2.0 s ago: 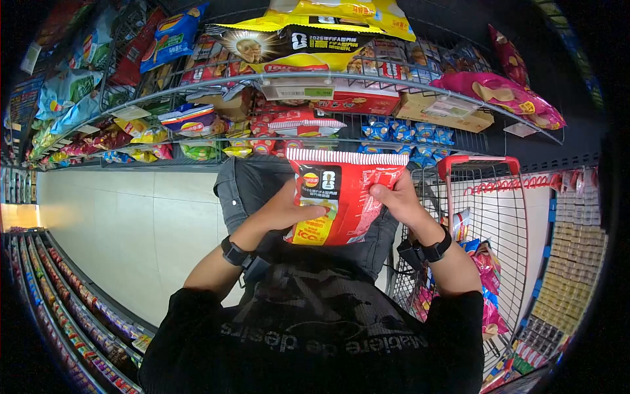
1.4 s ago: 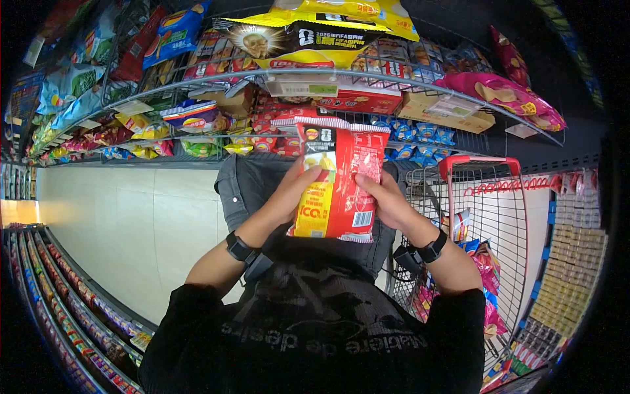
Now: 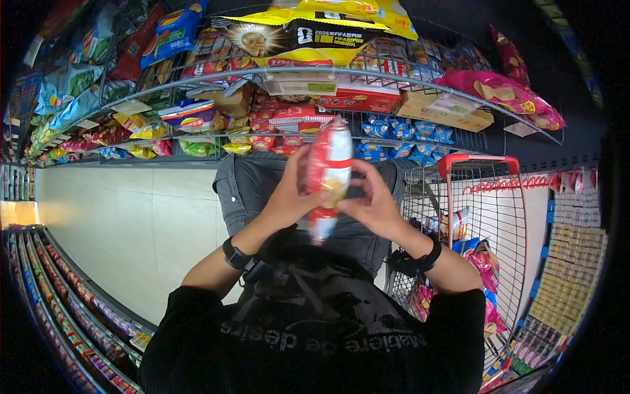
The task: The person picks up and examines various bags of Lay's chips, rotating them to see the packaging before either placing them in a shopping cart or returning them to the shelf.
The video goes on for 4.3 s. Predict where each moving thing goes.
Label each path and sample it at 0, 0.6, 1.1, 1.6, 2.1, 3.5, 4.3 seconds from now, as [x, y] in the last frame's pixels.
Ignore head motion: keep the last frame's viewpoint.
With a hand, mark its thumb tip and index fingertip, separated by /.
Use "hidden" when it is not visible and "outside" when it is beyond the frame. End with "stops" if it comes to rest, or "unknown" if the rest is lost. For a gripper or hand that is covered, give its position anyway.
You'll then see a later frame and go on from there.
red and white Lay's chip bag: [329, 177] [329, 210] [342, 202] [371, 127] [361, 120] [370, 120] [370, 120]
left hand: [327, 192]/[312, 152] [328, 224]/[337, 178] [336, 220]/[339, 172] [320, 130]/[327, 106] [319, 130]/[324, 114] [332, 129]/[337, 119] outside
right hand: [340, 207]/[349, 166] [355, 222]/[357, 184] [363, 213]/[365, 177] [403, 143]/[398, 115] [379, 127]/[370, 113] [438, 150]/[436, 137] [470, 252]/[473, 238]

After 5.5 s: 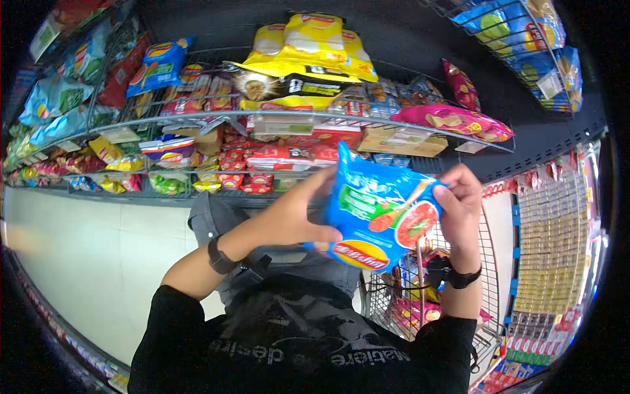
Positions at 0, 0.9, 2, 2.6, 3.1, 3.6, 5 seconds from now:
blue Lay's chip bag: [378, 212] [305, 211] [310, 212] [313, 213] [309, 210] [311, 206] [62, 131]
left hand: [342, 234]/[342, 169] [298, 211]/[289, 194] [298, 213]/[285, 183] [305, 223]/[293, 195] [295, 195]/[286, 185] [303, 208]/[292, 191] [126, 102]/[132, 84]
right hand: [436, 188]/[441, 186] [318, 226]/[316, 200] [321, 218]/[328, 189] [330, 212]/[329, 195] [324, 206]/[317, 201] [325, 204]/[319, 199] [171, 133]/[191, 103]

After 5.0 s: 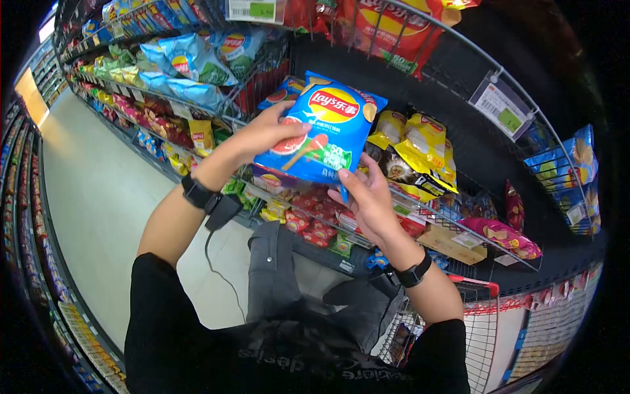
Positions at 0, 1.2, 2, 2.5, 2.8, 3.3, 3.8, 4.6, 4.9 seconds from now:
blue Lay's chip bag: [321, 130] [317, 107] [304, 106] stops
pink Lay's chip bag: [456, 343] [456, 343] [454, 351] [448, 354] [466, 346] [485, 322] [492, 320] [489, 320] [478, 311]
left hand: [311, 128]/[304, 111] [341, 106]/[333, 110] [317, 85]/[318, 78] outside outside outside outside outside outside
right hand: [343, 175]/[352, 158] [417, 274]/[413, 267] [464, 358]/[466, 361] [453, 354]/[449, 358] [469, 352]/[465, 355] [476, 342]/[472, 335] [482, 333]/[477, 326] [477, 337]/[473, 325] [477, 333]/[471, 315]

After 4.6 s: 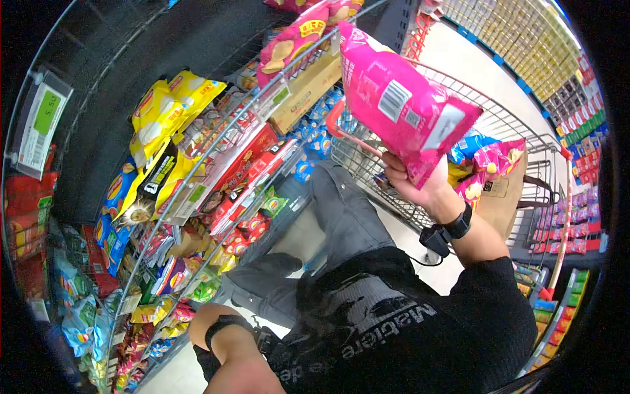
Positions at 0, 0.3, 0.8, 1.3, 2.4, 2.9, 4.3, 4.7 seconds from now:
pink Lay's chip bag: [405, 105] [378, 119] [291, 236] [262, 239] [274, 231] [274, 224] [278, 225] [279, 228]
right hand: [423, 130]/[397, 133] [415, 131]/[380, 130] [321, 215]/[303, 210] [290, 243]/[275, 216] [287, 221]/[276, 201] [285, 211]/[278, 204] [288, 216]/[280, 197] [286, 204]/[277, 186]

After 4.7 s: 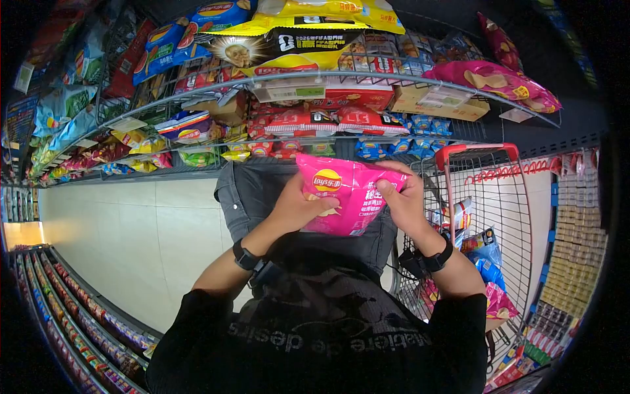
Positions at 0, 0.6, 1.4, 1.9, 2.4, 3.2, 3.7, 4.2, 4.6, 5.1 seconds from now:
pink Lay's chip bag: [348, 195] [348, 183] [351, 170] [332, 177] [402, 148] [494, 12] [482, 26] [477, 32] [471, 29] [471, 29]
left hand: [336, 201]/[330, 175] [334, 180]/[332, 160] [329, 176]/[317, 148] [329, 191]/[317, 153] [390, 193]/[368, 117] outside [474, 11]/[472, 14] [467, 20]/[459, 20] [486, 14]/[472, 8] [589, 231]/[582, 223]
right hand: [376, 185]/[380, 160] [370, 178]/[363, 169] [367, 183]/[367, 165] [362, 201]/[369, 169] [446, 178]/[438, 152] [412, 182]/[398, 191] [423, 173]/[411, 182] [427, 169]/[419, 176] [421, 163]/[412, 176] [489, 178]/[480, 167]

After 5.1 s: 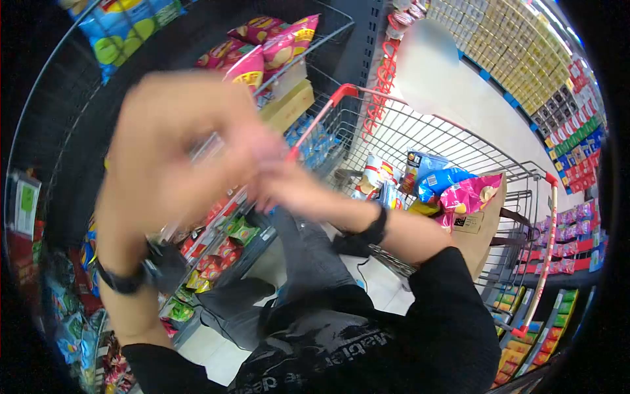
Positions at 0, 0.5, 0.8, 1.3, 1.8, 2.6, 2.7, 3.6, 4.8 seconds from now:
red and white Lay's chip bag: [374, 175] [374, 175] [374, 176] [375, 180] [366, 162] [212, 244] [203, 260] [230, 288] [218, 268]
left hand: [257, 138]/[240, 153] outside [216, 374]/[203, 305] [188, 319]/[194, 301] [131, 382]/[143, 380] unknown
right hand: [258, 183]/[251, 182] [383, 151]/[384, 145] [379, 159]/[392, 147] [381, 162]/[384, 167] [383, 141]/[383, 142] [268, 171]/[269, 164] [251, 204]/[254, 199] [240, 271]/[233, 263] [229, 257]/[229, 249]

